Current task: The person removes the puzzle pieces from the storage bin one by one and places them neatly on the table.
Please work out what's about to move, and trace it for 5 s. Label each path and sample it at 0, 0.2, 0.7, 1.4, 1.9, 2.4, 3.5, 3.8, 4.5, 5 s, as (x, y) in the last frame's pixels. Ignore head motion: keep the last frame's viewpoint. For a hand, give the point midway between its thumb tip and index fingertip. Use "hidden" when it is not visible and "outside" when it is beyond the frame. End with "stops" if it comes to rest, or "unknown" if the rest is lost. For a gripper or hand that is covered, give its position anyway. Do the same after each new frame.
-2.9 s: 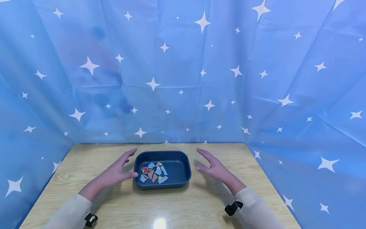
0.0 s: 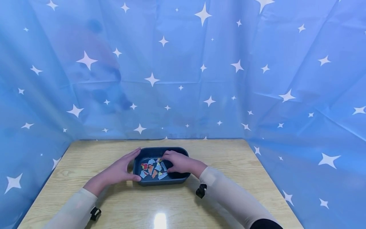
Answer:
narrow light blue puzzle piece: (164, 166) (164, 166) (164, 166) (165, 166) (168, 161) (179, 155) (196, 150) (197, 153) (196, 158) (196, 159)
right hand: (167, 166) (167, 167) (167, 168) (169, 168) (171, 161) (182, 156) (200, 151) (200, 153) (200, 158) (200, 159)

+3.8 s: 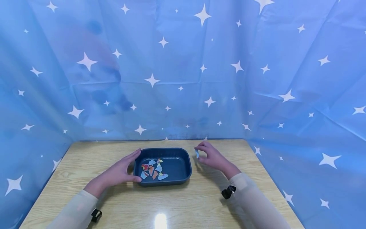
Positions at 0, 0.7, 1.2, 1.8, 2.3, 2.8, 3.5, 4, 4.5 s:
right hand: (201, 154) (200, 159) (200, 160) (199, 157) (193, 151) (181, 152) (167, 160) (163, 163) (162, 165)

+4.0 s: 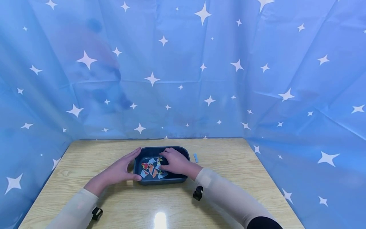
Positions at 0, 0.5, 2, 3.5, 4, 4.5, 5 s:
blue, white and yellow puzzle piece: (158, 164) (159, 164) (160, 162) (182, 153) (191, 152) (198, 152) (202, 154)
right hand: (163, 162) (161, 163) (162, 162) (183, 152) (192, 150) (199, 151) (204, 153)

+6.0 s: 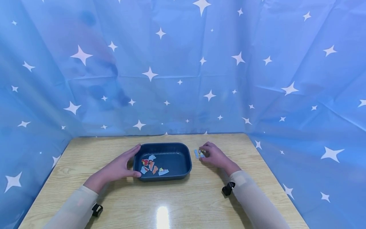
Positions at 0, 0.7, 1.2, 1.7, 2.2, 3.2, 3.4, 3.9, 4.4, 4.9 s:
right hand: (204, 154) (203, 154) (201, 151) (187, 151) (172, 163) (166, 171) stops

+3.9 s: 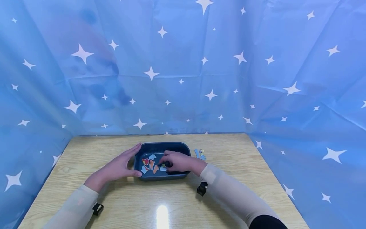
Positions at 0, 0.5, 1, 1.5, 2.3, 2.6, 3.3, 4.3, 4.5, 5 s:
light blue puzzle piece with yellow spot: (164, 169) (164, 169) (165, 169) (165, 169) (166, 166) (166, 162) (179, 150) (207, 148) (209, 149) (209, 152)
right hand: (166, 168) (167, 168) (168, 169) (168, 169) (169, 168) (169, 163) (183, 150) (210, 148) (213, 149) (215, 153)

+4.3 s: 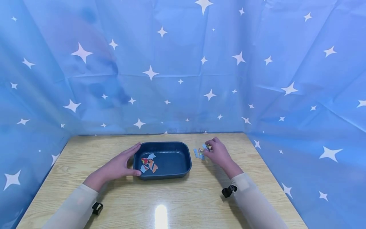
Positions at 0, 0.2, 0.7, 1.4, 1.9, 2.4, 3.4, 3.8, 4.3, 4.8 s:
right hand: (209, 147) (212, 148) (213, 152) (213, 152) (212, 153) (213, 152) (184, 149) (167, 158) (159, 166) (158, 170)

